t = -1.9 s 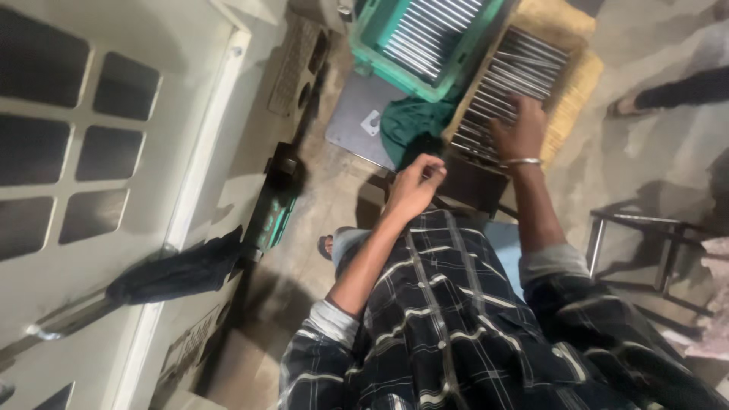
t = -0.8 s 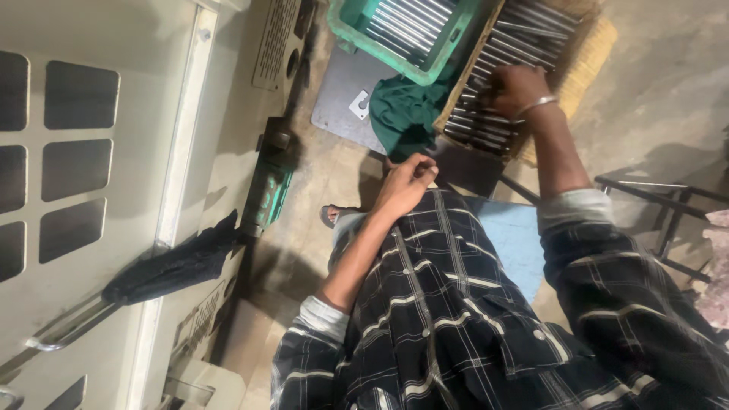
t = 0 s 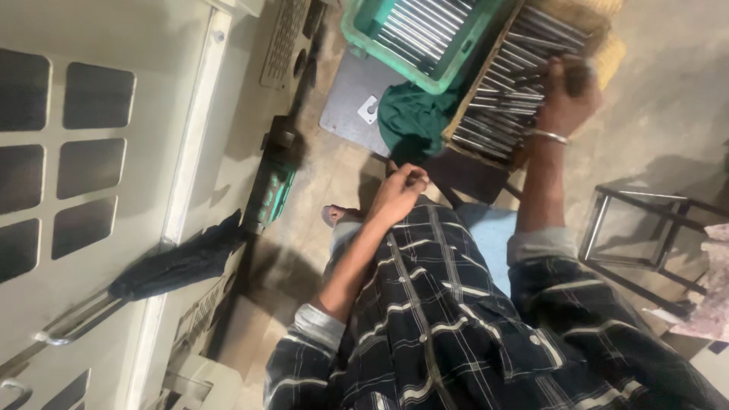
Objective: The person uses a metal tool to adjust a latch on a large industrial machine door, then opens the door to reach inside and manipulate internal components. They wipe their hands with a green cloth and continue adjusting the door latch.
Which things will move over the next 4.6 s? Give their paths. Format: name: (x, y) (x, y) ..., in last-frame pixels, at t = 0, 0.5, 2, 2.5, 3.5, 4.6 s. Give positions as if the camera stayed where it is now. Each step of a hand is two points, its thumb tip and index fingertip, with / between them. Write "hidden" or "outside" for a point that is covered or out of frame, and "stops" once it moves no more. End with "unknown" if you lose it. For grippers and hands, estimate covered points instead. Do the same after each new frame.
steel rod: (569, 71) (422, 151) (188, 334) (162, 315) (130, 323) hidden
steel rod: (564, 74) (427, 153) (179, 347) (237, 306) (115, 386) (59, 336)
left hand: (425, 180)/(423, 174) (365, 198)/(367, 185) (174, 350)/(150, 348) (208, 321)/(201, 309) outside/(28, 394) (39, 346)/(43, 315)
right hand: (554, 62)/(569, 53) (436, 135)/(433, 110) (198, 329)/(165, 341) (162, 314)/(109, 289) (146, 321)/(83, 313) (175, 269)/(150, 270)

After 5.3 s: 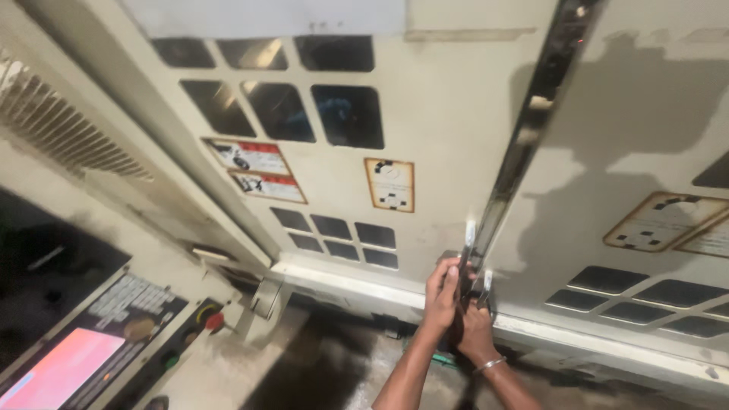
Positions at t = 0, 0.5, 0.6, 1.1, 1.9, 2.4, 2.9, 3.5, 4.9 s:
left hand: (454, 268)/(466, 265) (455, 266)/(464, 262) (455, 266)/(465, 262) (452, 268)/(462, 264) (451, 273)/(460, 268) (455, 273)/(465, 269) (463, 282)/(467, 278) stops

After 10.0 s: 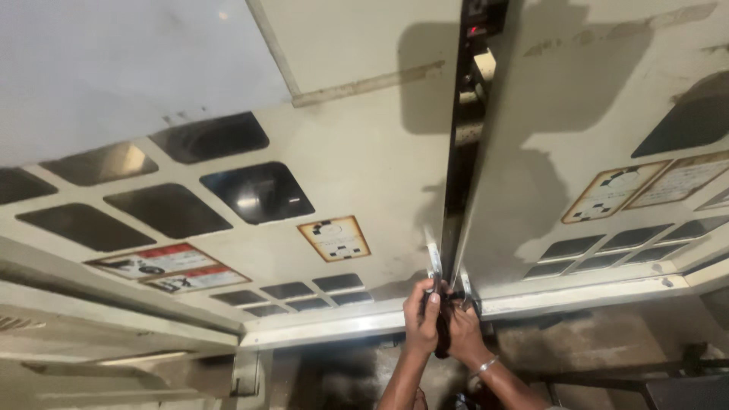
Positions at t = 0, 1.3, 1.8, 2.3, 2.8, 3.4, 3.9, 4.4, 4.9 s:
cream sliding machine door with red warning labels: (256, 194) (237, 231) (244, 285) (225, 314) (164, 273) stops
cream sliding machine door with orange-bordered labels: (604, 165) (672, 192) outside (726, 266) (533, 321) stops
steel rod: hidden hidden (677, 263) (641, 315) (365, 240) (340, 222) (321, 208) (301, 208) (315, 207)
steel rod: (424, 301) (368, 299) (309, 334) (238, 345) (235, 345) (231, 353) (235, 362) (234, 356) (252, 363)
machined steel rod: hidden hidden hidden (309, 204) (309, 204) hidden hidden hidden (350, 258)
left hand: (437, 294)/(442, 285) (383, 291)/(379, 286) (272, 312)/(270, 318) (189, 340)/(201, 331) (204, 337)/(213, 331) (216, 364)/(227, 353) (214, 367)/(229, 358) (220, 360)/(236, 355) (267, 343)/(250, 345)
right hand: (435, 322)/(437, 304) (516, 298)/(513, 279) (672, 270)/(703, 241) (644, 307)/(662, 291) (355, 251)/(354, 242) (352, 186)/(353, 186) (331, 206)/(334, 203) (309, 216)/(312, 211) (348, 225)/(347, 224)

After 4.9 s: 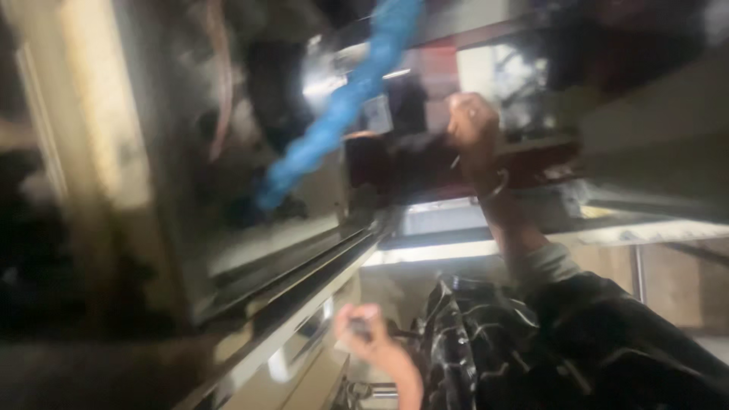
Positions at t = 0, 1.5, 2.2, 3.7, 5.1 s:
steel rod: (360, 328) outside hidden hidden hidden
machined steel rod: (458, 159) outside outside hidden hidden
machined steel rod: outside outside hidden hidden (707, 169)
left hand: (372, 301)/(349, 302) outside (675, 110)/(663, 104) (687, 175)/(671, 180) (677, 177)/(653, 181)
right hand: (455, 104)/(451, 101) outside outside outside outside

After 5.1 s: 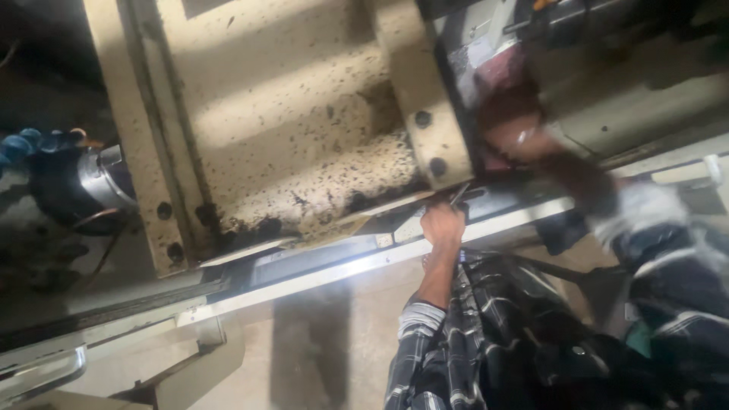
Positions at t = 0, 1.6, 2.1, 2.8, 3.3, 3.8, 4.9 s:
cream sliding machine door with red warning labels: (68, 364) hidden (125, 345) (15, 290) (110, 259) (160, 255) (160, 255)
cream sliding machine door with orange-bordered labels: hidden hidden hidden (613, 160) (548, 225) (515, 202) (515, 202)
machined steel rod: hidden hidden hidden (573, 178) (461, 219) (471, 263) (577, 352)
machined steel rod: (458, 196) outside (71, 402) (158, 345) (302, 285) (329, 303) (474, 322)
left hand: (457, 205)/(447, 209) outside (39, 387)/(23, 387) (161, 321)/(164, 299) (318, 285)/(324, 251) (341, 294)/(351, 291) (480, 307)/(484, 310)

